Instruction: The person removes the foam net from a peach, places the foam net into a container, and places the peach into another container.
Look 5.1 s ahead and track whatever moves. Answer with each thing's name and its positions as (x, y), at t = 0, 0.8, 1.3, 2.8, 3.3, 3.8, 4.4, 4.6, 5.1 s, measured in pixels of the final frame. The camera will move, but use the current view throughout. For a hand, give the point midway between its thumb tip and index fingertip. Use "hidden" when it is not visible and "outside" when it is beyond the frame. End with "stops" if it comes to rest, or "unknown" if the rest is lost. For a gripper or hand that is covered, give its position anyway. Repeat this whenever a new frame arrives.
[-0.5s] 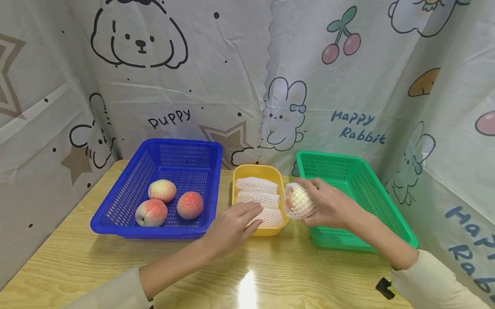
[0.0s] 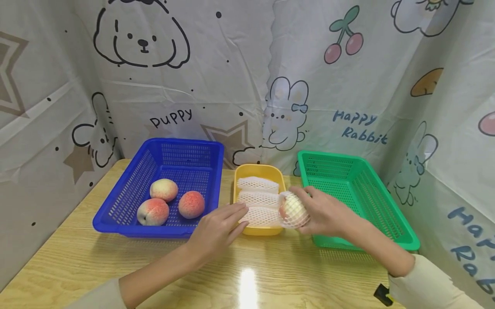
pale yellow and pink peach: (294, 211) (284, 225) (279, 235) (268, 255) (264, 261) stops
white foam net sleeve: (294, 210) (284, 225) (279, 235) (268, 256) (265, 262) stops
left hand: (244, 215) (225, 219) (216, 224) (195, 224) stops
right hand: (287, 207) (278, 220) (274, 231) (263, 251) (259, 256) stops

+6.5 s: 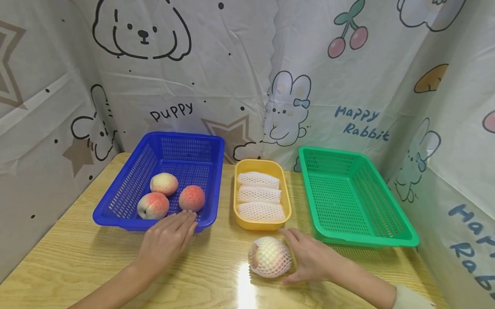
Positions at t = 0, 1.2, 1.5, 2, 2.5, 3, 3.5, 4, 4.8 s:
pale yellow and pink peach: (268, 257) (263, 258) (262, 257) (265, 245) (266, 236) (268, 227) (267, 222) (263, 219) (258, 216)
white foam net sleeve: (271, 257) (263, 258) (261, 257) (264, 245) (265, 236) (267, 227) (267, 222) (263, 219) (261, 215)
left hand: (192, 217) (192, 217) (192, 217) (192, 217) (192, 217) (196, 215) (218, 219) (242, 219) (245, 215)
right hand: (274, 251) (258, 255) (257, 253) (261, 241) (262, 232) (264, 222) (263, 218) (258, 216) (254, 211)

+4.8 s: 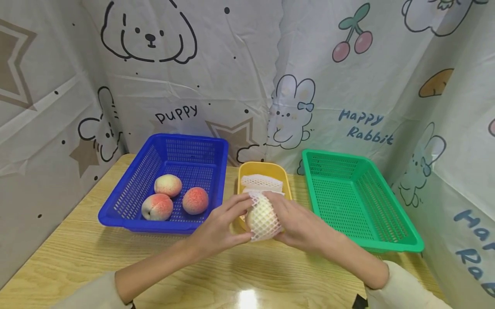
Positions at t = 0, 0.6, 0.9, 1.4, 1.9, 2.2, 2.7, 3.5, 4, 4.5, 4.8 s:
pale yellow and pink peach: (262, 218) (259, 212) (254, 209) (247, 203) (231, 193) (224, 189) (216, 183) (207, 179) (204, 177) stops
white foam net sleeve: (265, 217) (265, 213) (267, 209) (268, 203) (264, 199) (261, 198) (259, 197) (256, 201) (258, 204) (258, 205) (267, 203)
left hand: (249, 217) (252, 214) (249, 209) (242, 204) (227, 195) (219, 190) (212, 184) (204, 180) (201, 179) stops
right hand: (258, 213) (259, 209) (264, 206) (266, 201) (266, 196) (264, 195) (262, 193) (259, 195) (260, 206) (254, 202) (255, 196)

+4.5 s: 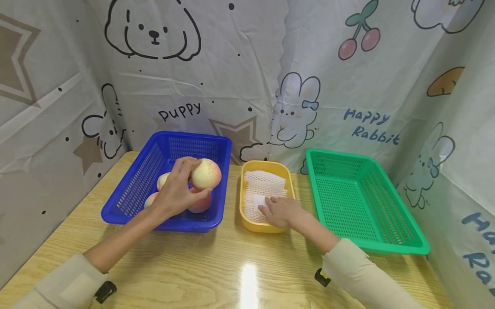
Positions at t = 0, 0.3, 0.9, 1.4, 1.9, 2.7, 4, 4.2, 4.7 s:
white foam net sleeve: (261, 205) (271, 203) stops
right hand: (256, 201) (257, 195) (241, 200) (229, 211) (222, 211) (213, 215) (208, 216) (208, 216) unknown

